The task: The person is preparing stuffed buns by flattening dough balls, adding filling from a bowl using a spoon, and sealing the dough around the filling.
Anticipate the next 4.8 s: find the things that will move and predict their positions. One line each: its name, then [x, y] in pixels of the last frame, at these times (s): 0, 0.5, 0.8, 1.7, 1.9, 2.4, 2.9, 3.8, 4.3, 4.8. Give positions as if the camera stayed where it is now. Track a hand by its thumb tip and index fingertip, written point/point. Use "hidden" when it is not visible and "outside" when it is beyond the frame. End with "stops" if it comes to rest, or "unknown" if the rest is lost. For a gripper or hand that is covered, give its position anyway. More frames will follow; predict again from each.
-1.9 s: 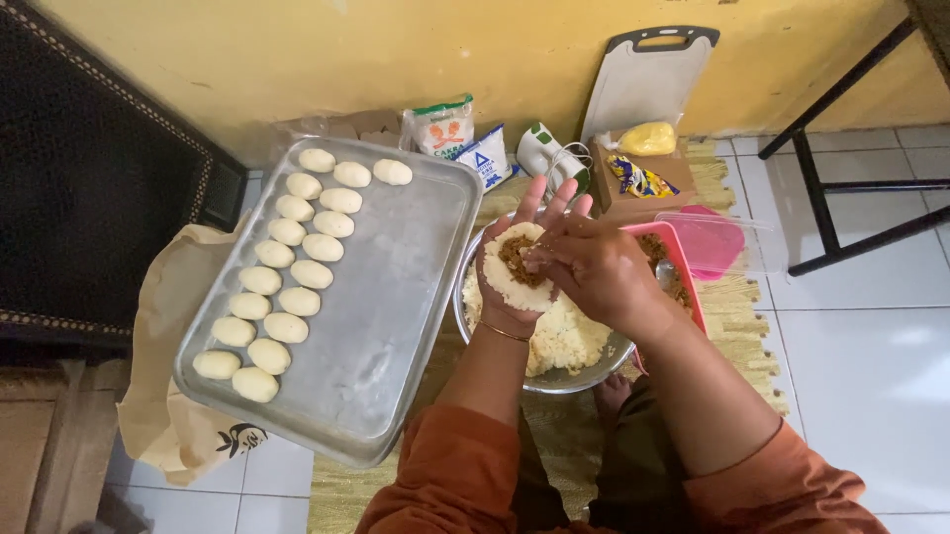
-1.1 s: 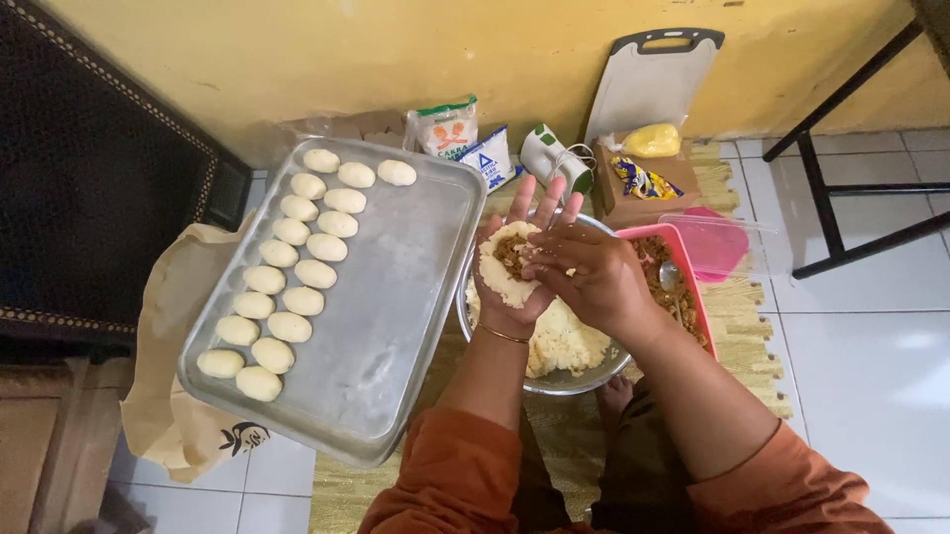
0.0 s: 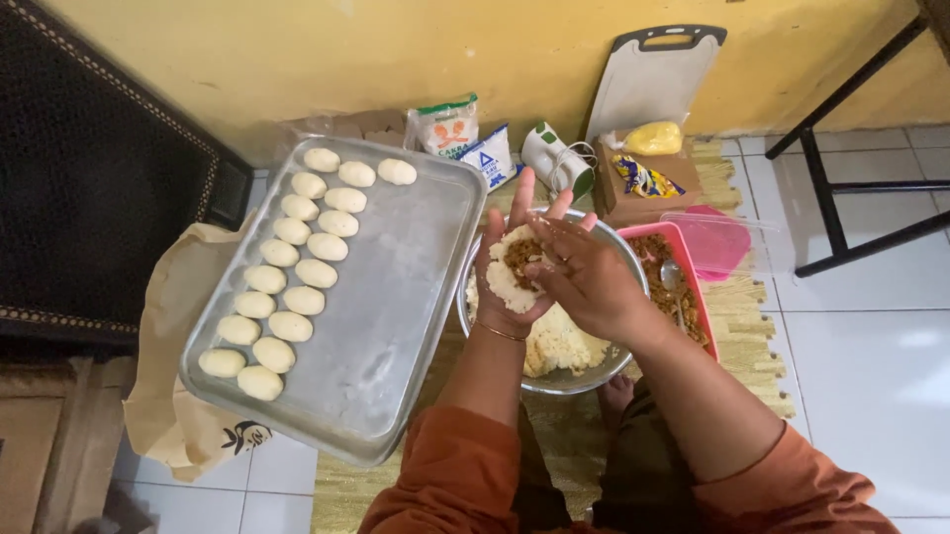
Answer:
left hand: [494, 210]/[526, 174] [490, 209]/[533, 176] [481, 213]/[527, 183] [483, 208]/[526, 173] [482, 211]/[523, 176] [482, 215]/[517, 179] [481, 209]/[514, 172] [468, 213]/[536, 185] [480, 211]/[537, 178] [478, 208]/[531, 185]
right hand: [531, 274]/[527, 223] [523, 279]/[515, 262] [510, 303]/[511, 239] [524, 261]/[536, 277] [523, 260]/[535, 276] [520, 257]/[525, 272] [527, 262]/[516, 242] [514, 257]/[510, 249] [504, 281]/[508, 258] [496, 277]/[500, 256]

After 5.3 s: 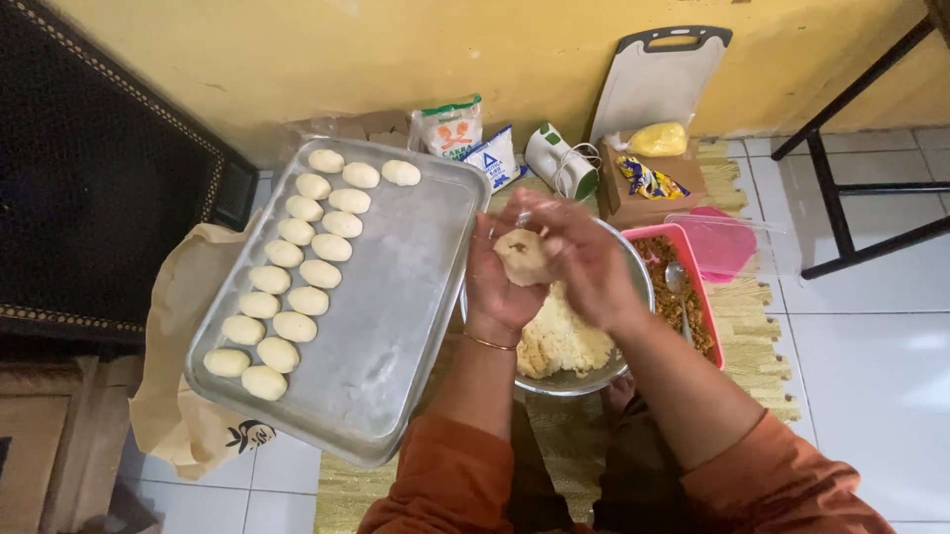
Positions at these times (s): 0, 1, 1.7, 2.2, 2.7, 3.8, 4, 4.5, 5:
stuffed dough bun: [522, 257] [511, 246] [516, 251] [525, 249] [532, 252] [532, 250] [543, 251] [537, 262] [550, 282]
left hand: [477, 215]/[515, 198] [468, 212]/[505, 182] [469, 213]/[514, 190] [482, 205]/[535, 188] [491, 211]/[537, 191] [482, 214]/[523, 189] [490, 210]/[537, 192] [486, 218]/[515, 197] [574, 275]/[547, 208]
right hand: [547, 239]/[524, 215] [552, 268]/[553, 247] [582, 240]/[579, 225] [543, 243]/[534, 240] [571, 235]/[552, 226] [518, 246]/[517, 239] [569, 210]/[531, 203] [531, 243]/[528, 230] [594, 235]/[583, 219]

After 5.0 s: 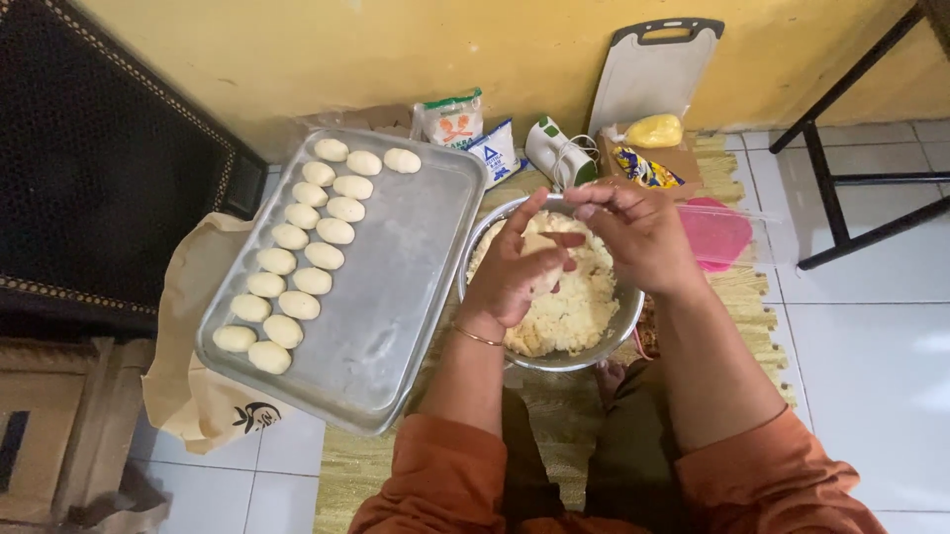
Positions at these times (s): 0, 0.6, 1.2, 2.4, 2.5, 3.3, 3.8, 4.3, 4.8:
stuffed dough bun: [542, 264] [543, 259] [539, 252] [519, 240] [521, 240] [538, 245] [545, 240] [525, 242] [535, 245]
left hand: [564, 256]/[540, 194] [570, 273]/[512, 186] [566, 257]/[541, 192] [494, 208]/[512, 203] [494, 210]/[513, 201] [487, 204]/[533, 176] [479, 207]/[531, 201] [490, 202]/[530, 197] [504, 204]/[542, 206]
right hand: [582, 216]/[571, 201] [553, 259]/[542, 249] [593, 206]/[578, 198] [536, 251]/[534, 231] [531, 270]/[528, 239] [555, 213]/[557, 170] [576, 204]/[543, 180] [533, 253]/[539, 224] [552, 241]/[553, 238]

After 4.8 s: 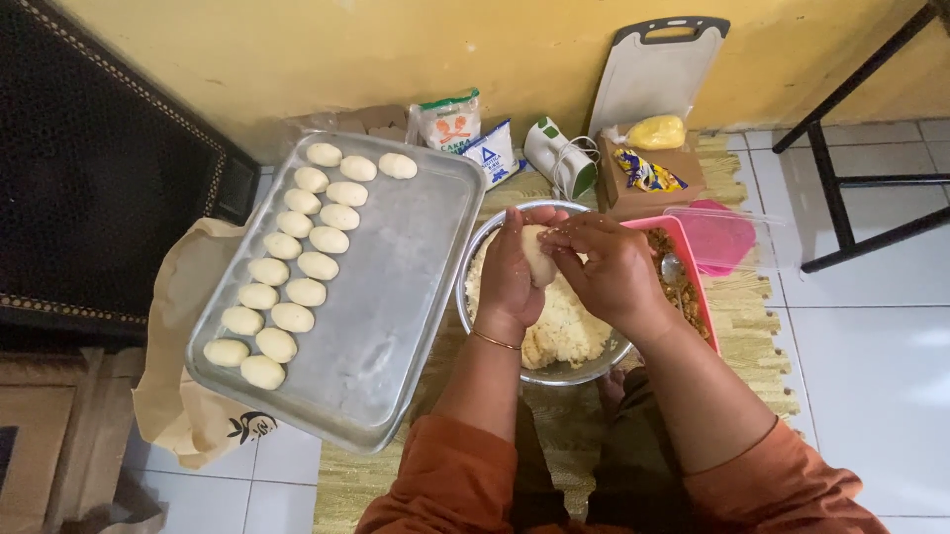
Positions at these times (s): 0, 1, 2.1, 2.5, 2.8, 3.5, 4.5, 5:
stuffed dough bun: [537, 252] [533, 241] [513, 241] [524, 240] [527, 242] [522, 243] [524, 261] [534, 260]
left hand: [505, 210]/[544, 211] [495, 211]/[527, 207] [472, 208]/[507, 206] [487, 210]/[523, 208] [489, 209]/[523, 207] [474, 206]/[518, 190] [464, 217]/[529, 188] [472, 211]/[540, 191]
right hand: [555, 249]/[556, 246] [542, 259]/[549, 247] [568, 251]/[565, 238] [542, 251]/[541, 246] [550, 249]/[545, 239] [563, 234]/[572, 238] [501, 265]/[502, 243] [566, 224]/[553, 209]

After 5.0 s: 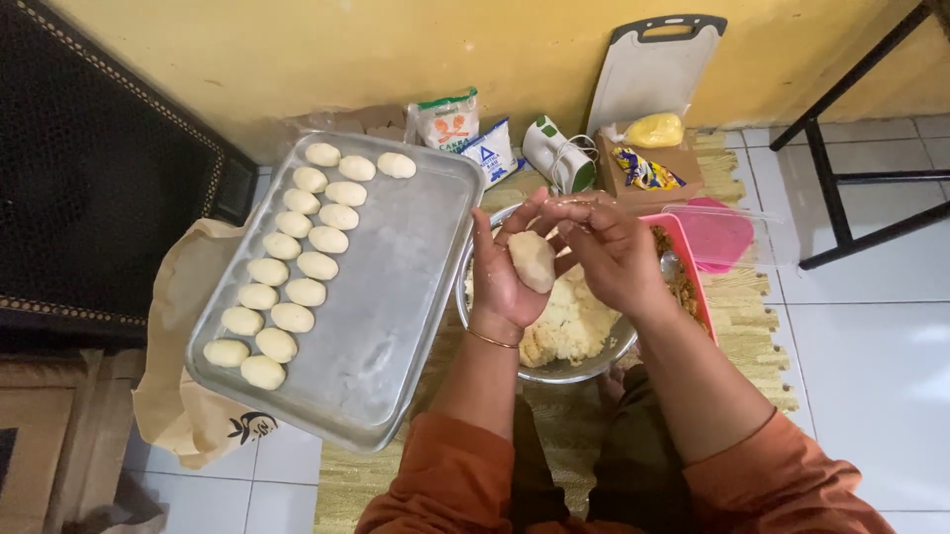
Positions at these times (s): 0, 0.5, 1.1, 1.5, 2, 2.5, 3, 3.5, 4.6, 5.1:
stuffed dough bun: [531, 260] [540, 254] [540, 261] [555, 270] [570, 255] [529, 264] [518, 243] [510, 243] [505, 243] [517, 244]
left hand: [469, 211]/[537, 190] [487, 213]/[543, 200] [477, 215]/[536, 192] [476, 232]/[531, 210] [477, 225]/[507, 214] [497, 216]/[520, 208] [482, 228]/[507, 225] [471, 230]/[497, 227] [471, 232]/[492, 218] [486, 229]/[504, 222]
right hand: [563, 223]/[550, 208] [531, 234]/[533, 192] [562, 235]/[546, 220] [586, 228]/[566, 243] [602, 200]/[564, 211] [560, 244]/[539, 201] [532, 269]/[537, 254] [537, 266]/[535, 259] [526, 262]/[521, 252] [538, 254]/[536, 252]

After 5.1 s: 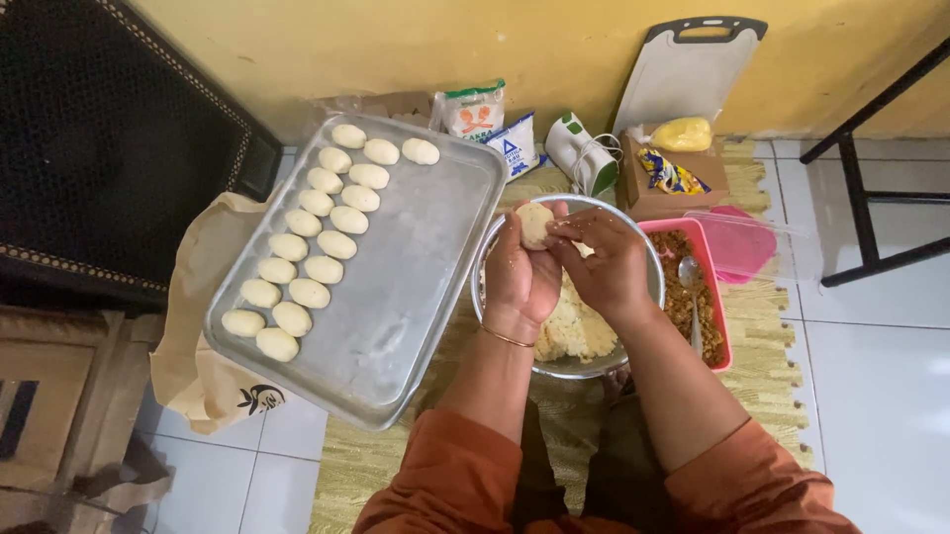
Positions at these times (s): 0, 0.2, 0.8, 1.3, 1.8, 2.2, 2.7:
stuffed dough bun: [534, 225] [536, 226] [565, 239] [553, 245] [554, 249] [554, 248] [549, 241]
left hand: [505, 210]/[523, 204] [506, 209]/[525, 202] [497, 215]/[524, 194] [490, 211]/[558, 191] [489, 201]/[560, 199] [495, 200]/[550, 187] [500, 203]/[541, 181]
right hand: [555, 237]/[553, 234] [556, 246]/[555, 235] [552, 228]/[550, 218] [552, 235]/[547, 198] [563, 240]/[552, 207] [553, 236]/[547, 218] [545, 240]/[544, 218]

